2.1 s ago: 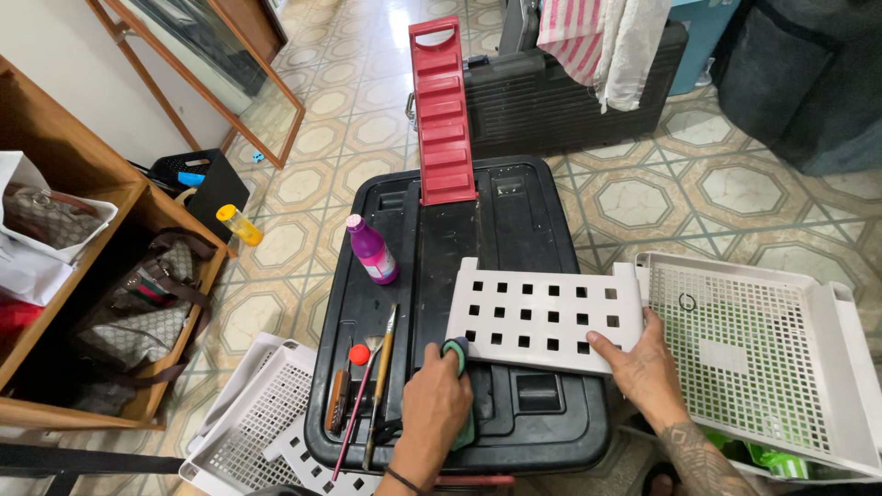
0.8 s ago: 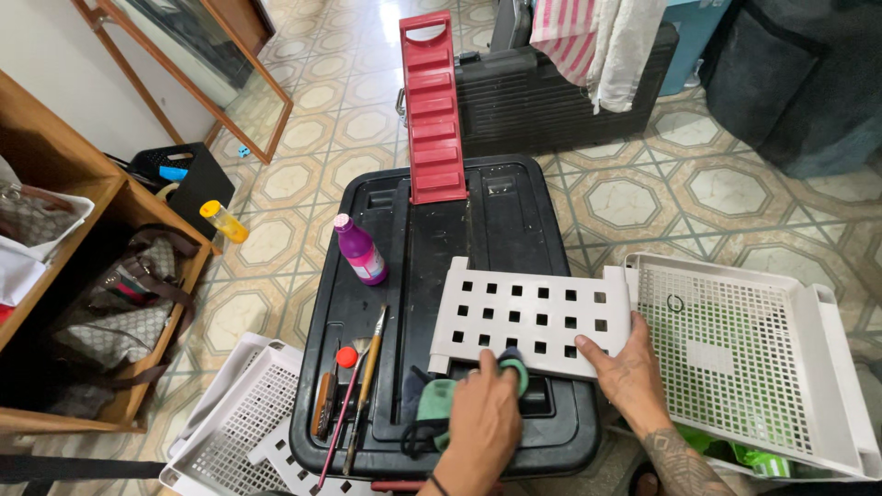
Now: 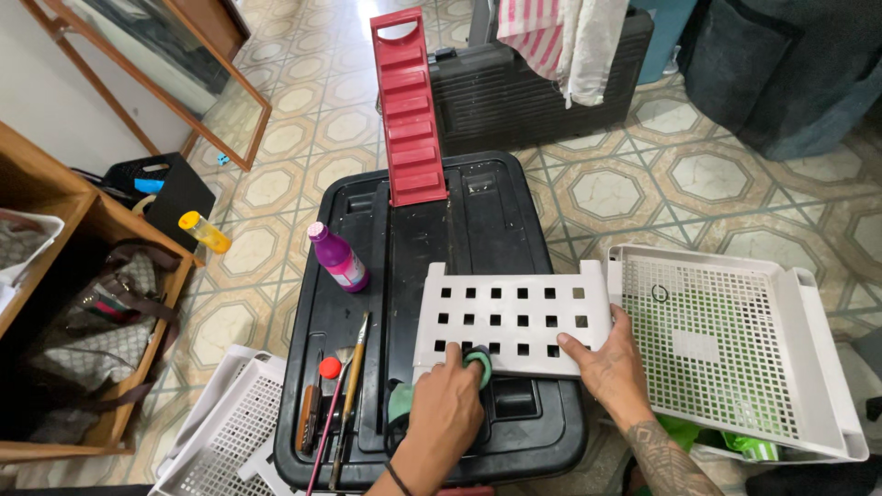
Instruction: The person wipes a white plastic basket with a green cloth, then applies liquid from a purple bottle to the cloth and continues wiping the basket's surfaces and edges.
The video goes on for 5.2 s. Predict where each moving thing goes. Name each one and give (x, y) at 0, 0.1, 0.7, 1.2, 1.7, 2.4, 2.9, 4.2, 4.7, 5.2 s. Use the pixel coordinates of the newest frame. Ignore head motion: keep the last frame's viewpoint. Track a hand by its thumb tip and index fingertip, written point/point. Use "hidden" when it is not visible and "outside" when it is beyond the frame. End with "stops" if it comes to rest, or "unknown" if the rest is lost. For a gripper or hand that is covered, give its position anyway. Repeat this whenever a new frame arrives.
green and navy cloth: (427, 395) (427, 382) (430, 362) (430, 357) (433, 356) (424, 373) (425, 374) (422, 363) (427, 364) (427, 353)
left hand: (466, 389)/(471, 378) (467, 371)/(471, 365) (470, 349)/(471, 346) (474, 337)/(476, 334) (478, 338)/(481, 333) (433, 345)/(434, 337) (437, 337)/(441, 331) (464, 345)/(465, 340) (466, 342)/(467, 336) (474, 330)/(474, 327)

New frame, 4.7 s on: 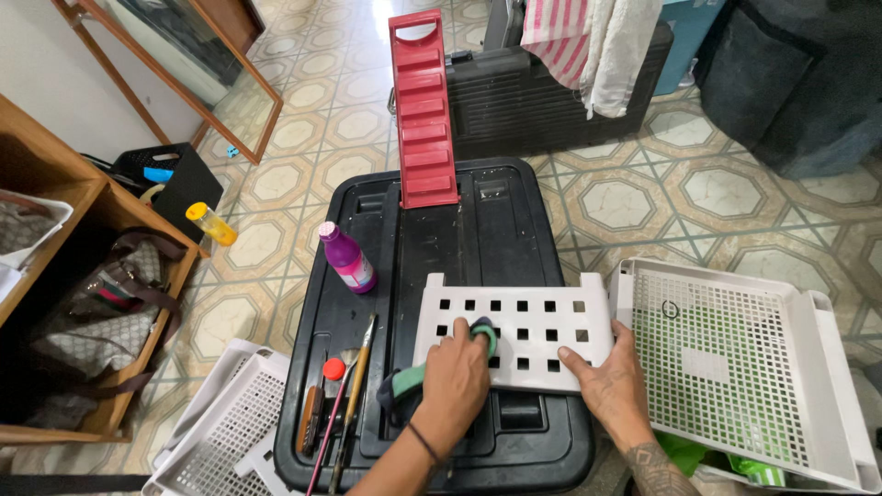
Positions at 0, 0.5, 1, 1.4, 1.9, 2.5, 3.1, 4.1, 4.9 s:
green and navy cloth: (433, 372) (433, 360) (423, 353) (423, 339) (442, 363) (449, 358) (449, 372) (427, 387) (440, 384)
left hand: (474, 352)/(475, 346) (483, 340)/(483, 337) (449, 330)/(447, 327) (460, 314)/(459, 309) (497, 359)/(498, 353) (505, 343)/(506, 340) (503, 362)/(504, 358) (474, 371)/(476, 367) (490, 380)/(492, 373)

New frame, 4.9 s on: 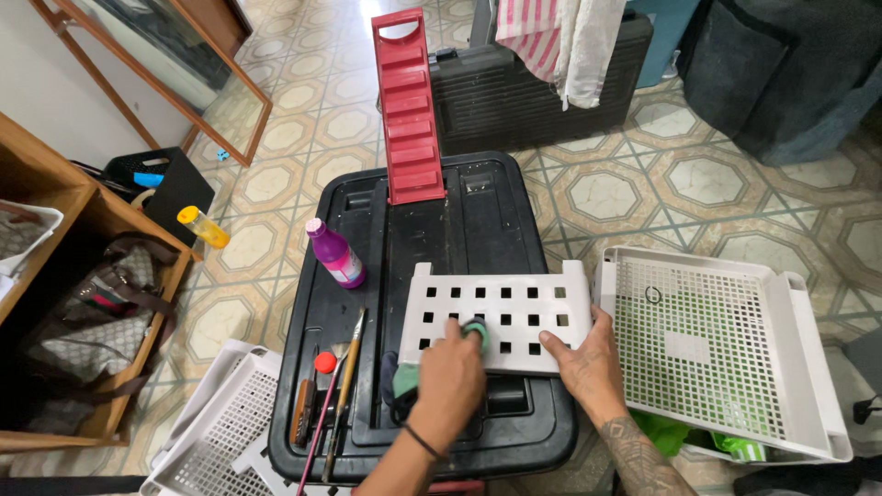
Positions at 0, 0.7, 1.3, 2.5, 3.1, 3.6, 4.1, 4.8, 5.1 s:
white perforated plastic basket panel: (496, 320) (498, 319) (496, 321) (495, 320) (496, 322) (496, 324) (497, 324) (485, 328) (482, 333)
green and navy cloth: (425, 372) (401, 396) (369, 403) (380, 377) (418, 351) (404, 337) (439, 332) (482, 327) (469, 379)
left hand: (473, 365)/(475, 359) (440, 396)/(441, 386) (399, 391)/(398, 380) (408, 353)/(409, 348) (467, 331)/(463, 326) (443, 308)/(440, 306) (496, 310)/(492, 303) (548, 312)/(553, 312) (528, 402)/(536, 394)
right hand: (542, 337)/(595, 307) (546, 335)/(595, 306) (543, 337)/(594, 309) (542, 338)/(594, 310) (542, 338)/(592, 310) (541, 342)/(589, 312) (546, 342)/(593, 313) (587, 335)/(571, 328) (584, 337)/(572, 330)

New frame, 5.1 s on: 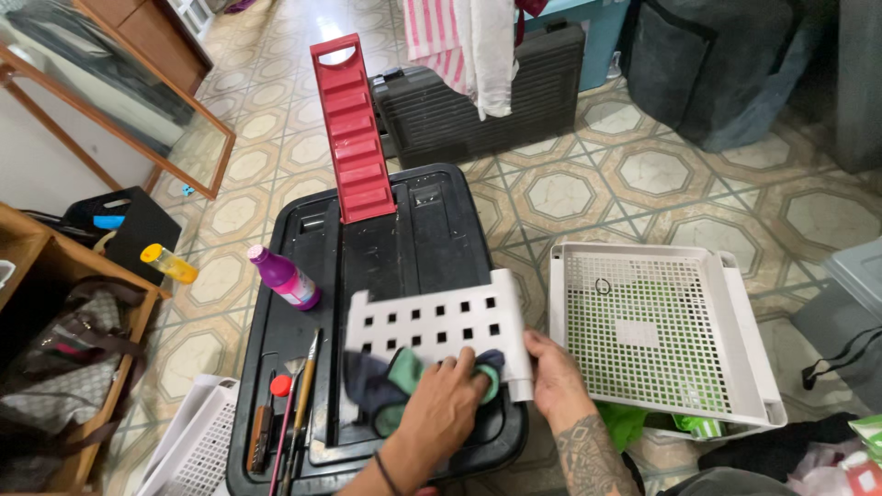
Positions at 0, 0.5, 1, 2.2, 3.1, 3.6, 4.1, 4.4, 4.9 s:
white perforated plastic basket panel: (436, 338) (458, 316) stops
green and navy cloth: (411, 382) (381, 403) (424, 391) (444, 334) (411, 403) (432, 416) (334, 385) (414, 400) (400, 399)
left hand: (468, 398)/(476, 390) (430, 389)/(432, 378) (489, 390)/(489, 385) (510, 325)/(511, 318) (469, 409)/(474, 397) (488, 419)/(490, 414) (371, 357)/(372, 349) (476, 403)/(478, 392) (455, 394)/(461, 383)
right hand: (531, 332)/(521, 327) (551, 334)/(537, 328) (551, 336)/(540, 329) (552, 340)/(539, 335) stops

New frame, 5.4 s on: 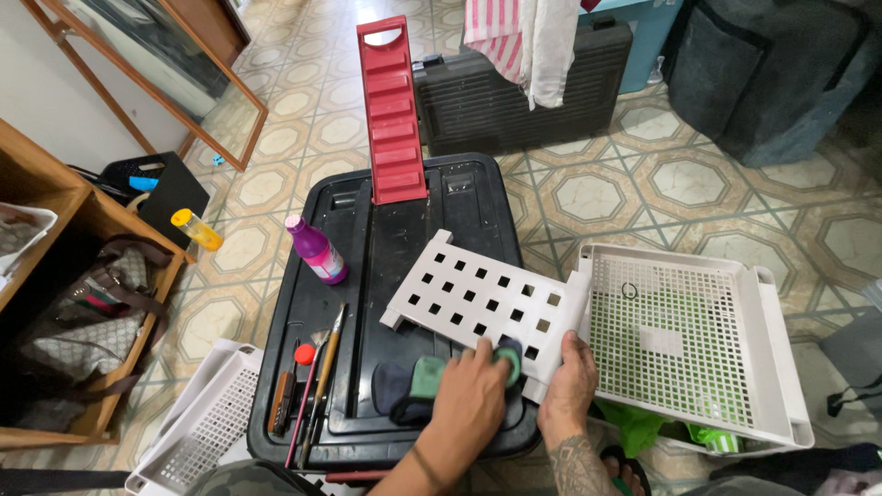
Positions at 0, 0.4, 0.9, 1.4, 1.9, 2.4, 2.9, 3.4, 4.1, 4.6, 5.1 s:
white perforated plastic basket panel: (485, 303) (482, 302) (482, 302) (473, 302) (484, 303) (468, 325) (475, 310) stops
green and navy cloth: (436, 380) (440, 381) (438, 397) (470, 377) (505, 332) (503, 317) (427, 383) (432, 393) (349, 386) (368, 316) (435, 302)
left hand: (498, 381)/(501, 374) (498, 387)/(500, 382) (501, 401)/(504, 391) (538, 404)/(539, 404) (569, 349)/(567, 353) (562, 302)/(562, 297) (470, 377)/(476, 366) (486, 390)/(486, 382) (371, 352)/(371, 348) (403, 280)/(398, 281) (493, 287)/(497, 281)
right hand: (573, 335)/(562, 333) (570, 334)/(558, 330) (571, 333)/(558, 328) (571, 333)/(549, 324) (624, 343)/(572, 324) (578, 332)/(561, 320) (568, 330)/(562, 321) (568, 331)/(565, 319) (565, 327)/(562, 317) stops

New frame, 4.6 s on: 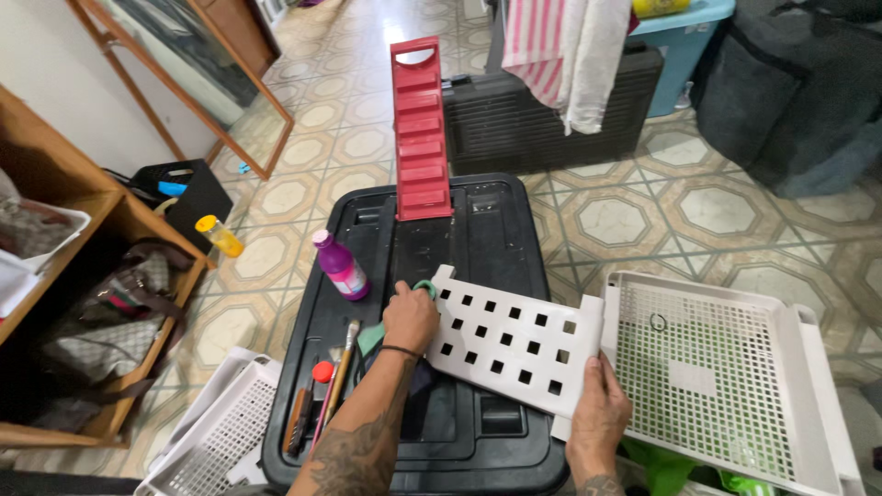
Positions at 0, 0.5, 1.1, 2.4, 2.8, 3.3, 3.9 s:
green and navy cloth: (389, 338) (459, 329) (441, 362) (459, 399) (462, 399) (469, 393) (397, 400)
left hand: (426, 302)/(421, 303) (520, 317)/(524, 310) (486, 345)/(488, 340) (527, 398)/(530, 390) (528, 392)/(532, 387) (541, 378)/(544, 372) (424, 398)/(420, 378)

